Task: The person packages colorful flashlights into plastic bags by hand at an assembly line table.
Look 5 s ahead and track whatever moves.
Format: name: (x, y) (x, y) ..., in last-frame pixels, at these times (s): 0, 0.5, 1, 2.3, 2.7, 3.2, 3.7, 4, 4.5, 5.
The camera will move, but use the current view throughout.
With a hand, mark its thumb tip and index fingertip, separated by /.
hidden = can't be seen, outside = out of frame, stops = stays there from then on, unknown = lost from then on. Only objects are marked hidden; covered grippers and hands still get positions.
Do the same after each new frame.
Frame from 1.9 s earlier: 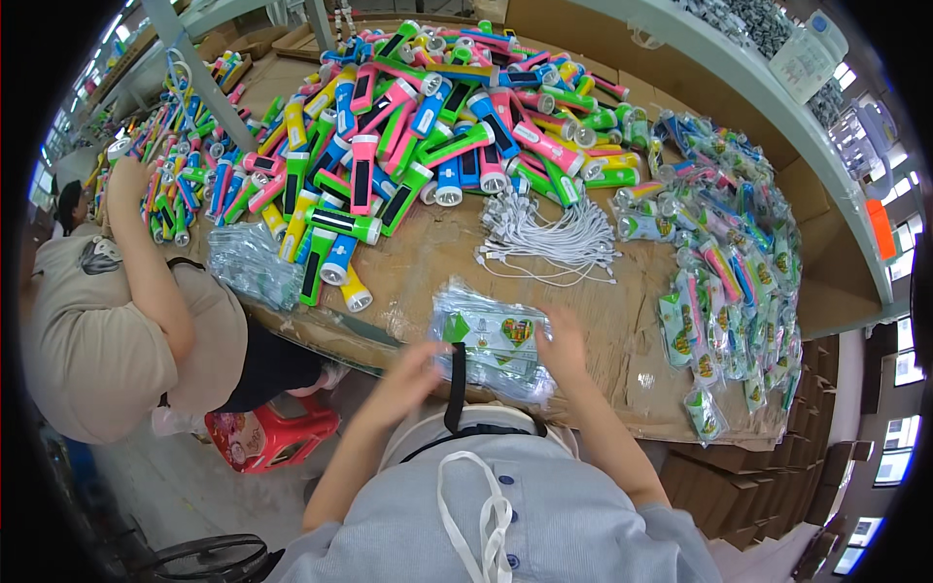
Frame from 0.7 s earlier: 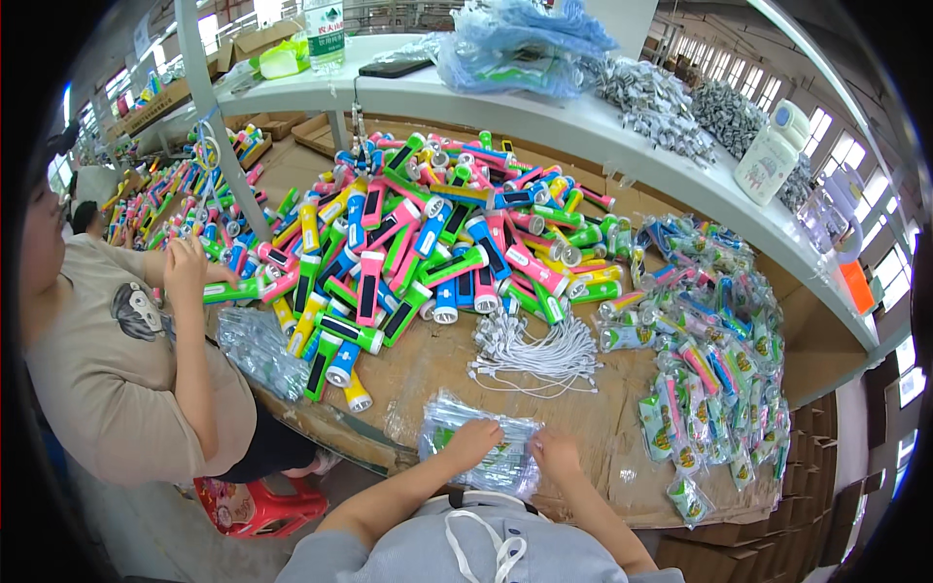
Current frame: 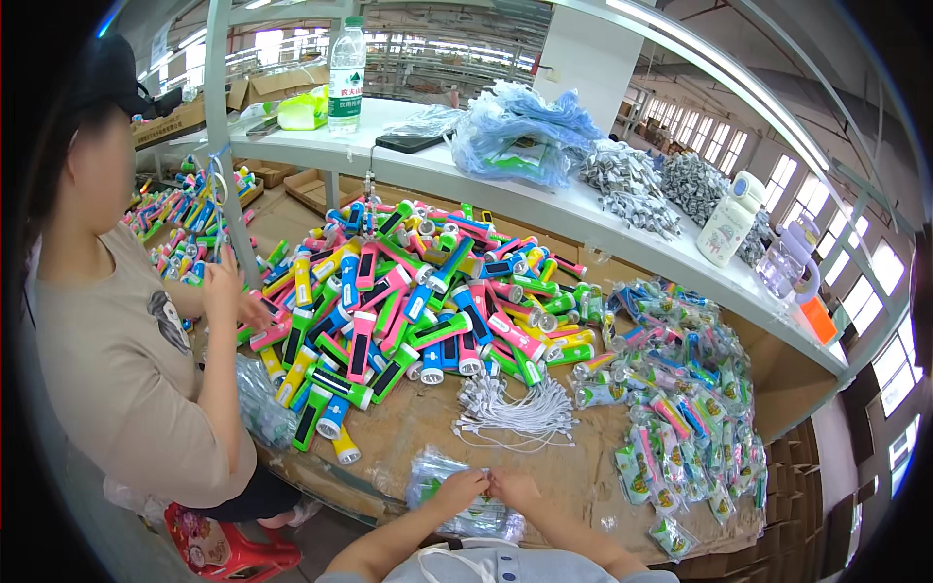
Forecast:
green and pink flashlight: (394, 372) (394, 372) (394, 372) (404, 390) (473, 458) (461, 473) (453, 474) (451, 473) (482, 490) (498, 501)
clear printed plastic bag: (475, 496) (460, 490) (465, 493) (444, 493) (461, 494) (464, 481) (449, 476) (453, 478) (472, 490) (484, 502)
left hand: (480, 490)/(484, 485) (459, 531)/(451, 527) (437, 494)/(430, 480) (442, 504)/(438, 503) (441, 480)/(439, 481) (433, 460)/(429, 462) (400, 454)/(397, 446) (475, 487)/(474, 476) (424, 484)/(428, 477) (469, 476)/(463, 474)
right hand: (488, 486)/(492, 481) (486, 466)/(487, 458) (528, 420)/(530, 420) (408, 379)/(418, 370) (465, 477)/(475, 447) (476, 494)/(462, 466) (495, 490)/(490, 479) (486, 493)/(486, 485) (532, 501)/(539, 497) (518, 504)/(521, 498)

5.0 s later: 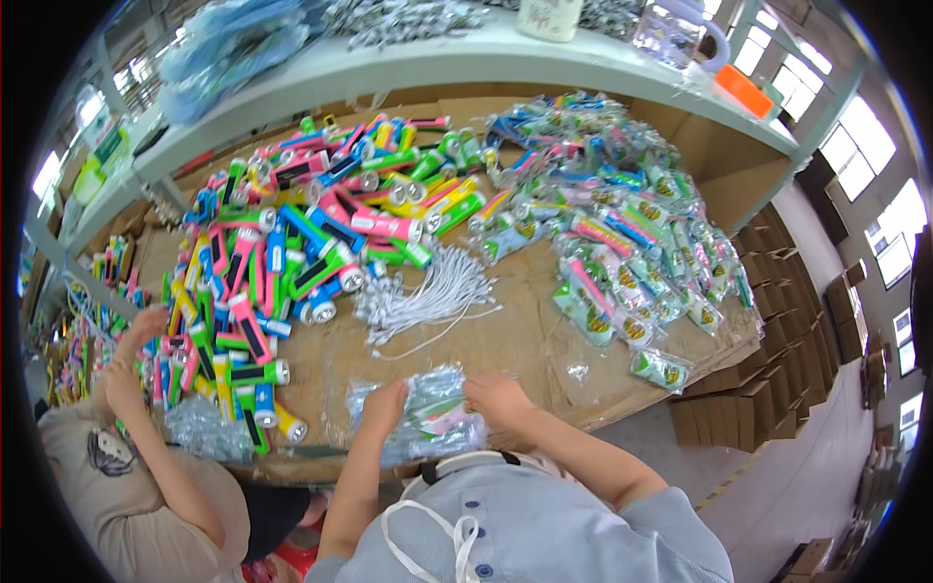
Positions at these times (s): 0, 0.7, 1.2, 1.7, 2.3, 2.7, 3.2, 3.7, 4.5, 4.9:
green and pink flashlight: (442, 414) (603, 187) hidden hidden hidden hidden hidden hidden hidden hidden
clear printed plastic bag: (439, 414) (603, 187) hidden hidden hidden hidden hidden hidden hidden hidden
clear printed plastic bag: hidden (423, 412) (419, 433) (400, 424) (406, 421) (399, 413) (400, 411) (411, 419) (404, 411) (412, 415)
white cable: hidden hidden hidden (430, 336) (430, 336) (430, 336) (430, 336) (435, 330) (400, 389) (394, 399)
left hand: (414, 393)/(409, 393) (429, 412)/(422, 410) (430, 439)/(424, 439) (396, 444)/(396, 436) (389, 453)/(395, 444) (387, 437)/(373, 432) (340, 408)/(343, 387) (363, 427)/(358, 423) (370, 415)/(369, 409) (352, 422)/(354, 417)
right hand: (470, 404)/(469, 396) (606, 225)/(602, 210) (466, 432)/(464, 426) (420, 435)/(421, 433) (411, 438)/(412, 432) (423, 416)/(428, 409) (426, 414)/(427, 406) (457, 331)/(454, 324) (435, 424)/(432, 412) (420, 452)/(417, 449)

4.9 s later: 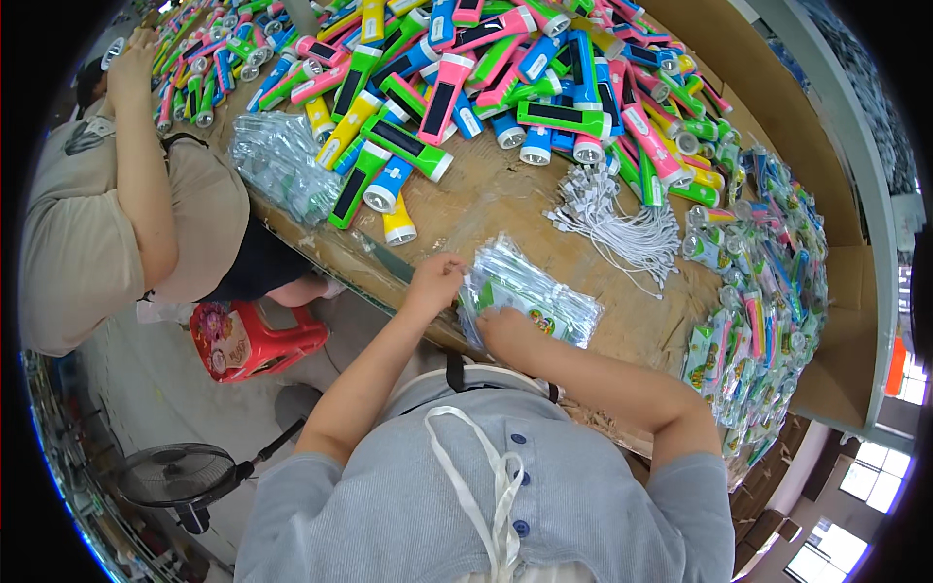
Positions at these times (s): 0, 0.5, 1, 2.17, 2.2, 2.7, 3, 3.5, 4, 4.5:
green and pink flashlight: (563, 118) (563, 118) (578, 124) (497, 280) (497, 280) (457, 300) (461, 300) (464, 301) (480, 318) (496, 336)
clear printed plastic bag: (522, 310) (515, 303) (519, 305) (502, 284) (501, 282) (482, 311) (481, 310) (489, 310) (522, 328) (523, 338)
left hand: (461, 269)/(466, 265) (462, 265)/(464, 257) (470, 269)/(470, 261) (448, 256)/(455, 248) (446, 257)/(453, 250) (513, 315)/(514, 302) (517, 326)/(510, 320) (516, 322)/(519, 305) (522, 338)/(526, 329) (542, 343)/(532, 339)
right hand: (494, 345)/(493, 340) (530, 165)/(523, 168) (555, 116)/(564, 108) (532, 311)/(532, 295) (545, 310)/(548, 302) (528, 315)/(526, 309) (532, 328)/(527, 320) (540, 328)/(545, 325) (543, 331)/(552, 331) (549, 337)/(559, 334)

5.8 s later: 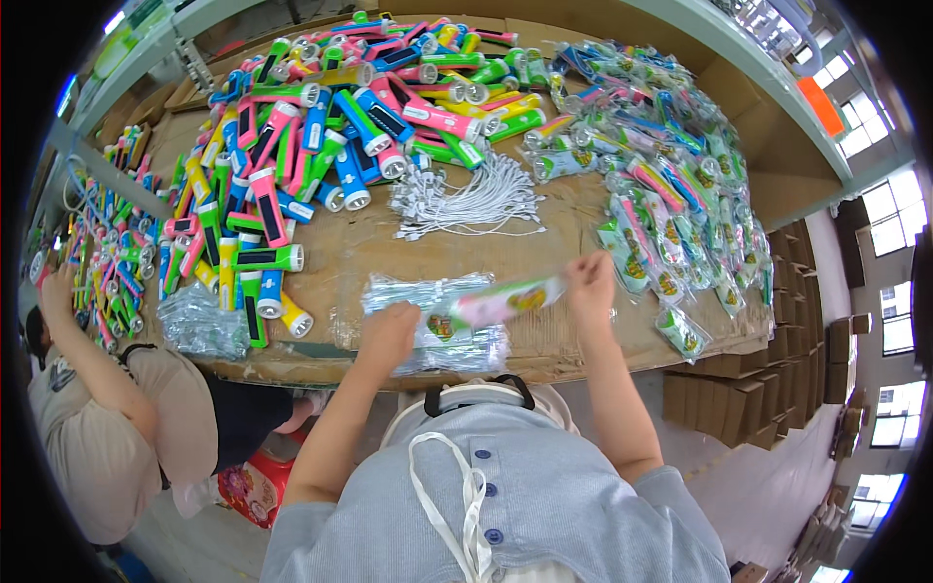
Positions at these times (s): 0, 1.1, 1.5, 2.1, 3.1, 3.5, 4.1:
white cable: hidden hidden hidden hidden (490, 231) (508, 216) hidden
left hand: (414, 323)/(411, 320) (434, 318)/(430, 307) (430, 315)/(427, 312) (426, 330)/(428, 323) (408, 374)/(395, 362) (387, 351)/(376, 346) (382, 347)/(378, 350)
right hand: (569, 267)/(586, 269) (455, 310)/(453, 295) (459, 314)/(459, 311) (441, 323)/(444, 321) (469, 239)/(470, 230) (523, 176)/(528, 184) (455, 354)/(460, 351)

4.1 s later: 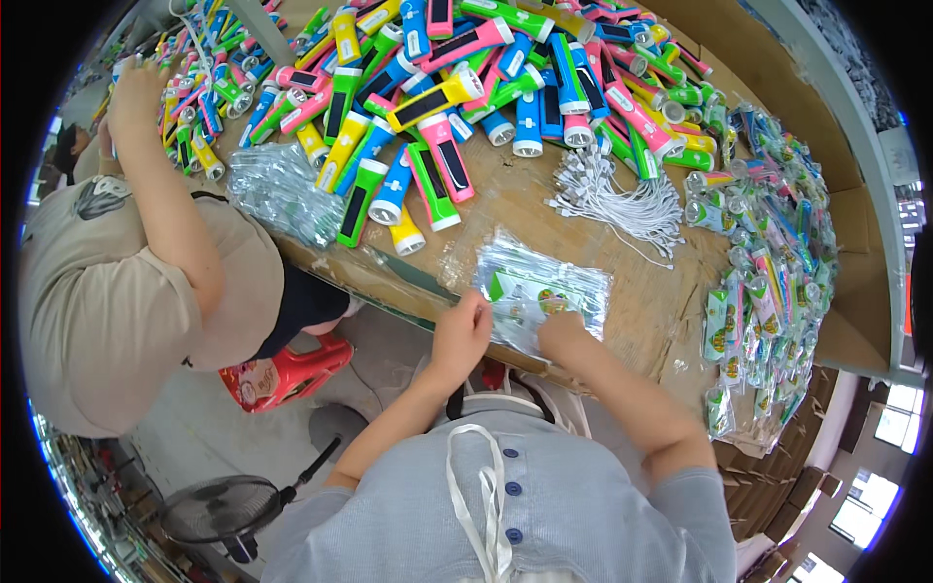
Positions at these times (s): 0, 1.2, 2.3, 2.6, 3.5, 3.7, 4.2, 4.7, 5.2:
pink and yellow flashlight: (448, 156) (513, 337) (595, 342) (685, 328) (700, 323) stops
clear printed plastic bag: (532, 302) (533, 300) (589, 341) (684, 328) (700, 323) stops
left hand: (489, 309)/(484, 310) (500, 296)/(491, 294) (578, 326)/(581, 322) (535, 283)/(538, 274) (522, 295)/(519, 293) (526, 309)/(533, 303) (518, 312)/(532, 302) (511, 327)/(523, 317) (508, 362)/(508, 355)
right hand: (540, 339)/(544, 337) (512, 356)/(527, 319) (620, 337)/(632, 332) (705, 354)/(716, 352) (564, 303)/(563, 296) (555, 307)/(555, 303) (537, 308)/(535, 304) (531, 315)/(533, 304) (558, 282)/(562, 269)

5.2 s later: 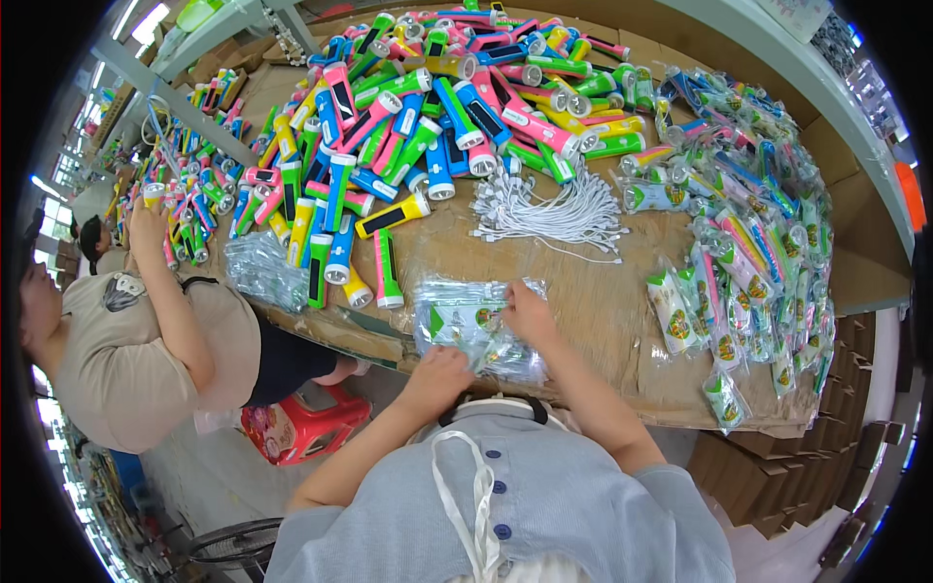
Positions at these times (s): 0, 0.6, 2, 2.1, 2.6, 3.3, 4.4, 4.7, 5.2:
green and pink flashlight: (386, 268) (386, 268) (386, 268) (376, 282) (418, 297) (478, 333) (586, 316) (654, 285) (655, 285)
clear printed plastic bag: (469, 324) (472, 324) (453, 317) (452, 318) (461, 331) (480, 334) (586, 316) (654, 285) (655, 288)
white cable: (580, 257) (548, 256) hidden hidden hidden hidden hidden hidden hidden
left hand: (463, 389)/(461, 381) (440, 348)/(428, 331) (440, 329)/(437, 323) (437, 326)/(438, 323) (423, 312)/(430, 317) (419, 321)/(418, 304) (469, 323)/(471, 306) (469, 315)/(472, 296) (480, 315)/(476, 310)
right hand: (507, 305)/(511, 292) (558, 263)/(561, 263) (387, 263)/(378, 260) (383, 266)/(376, 262) (453, 314)/(444, 284) (534, 342)/(527, 332) (590, 339)/(600, 315) (655, 304)/(672, 281) (489, 322)/(493, 316)

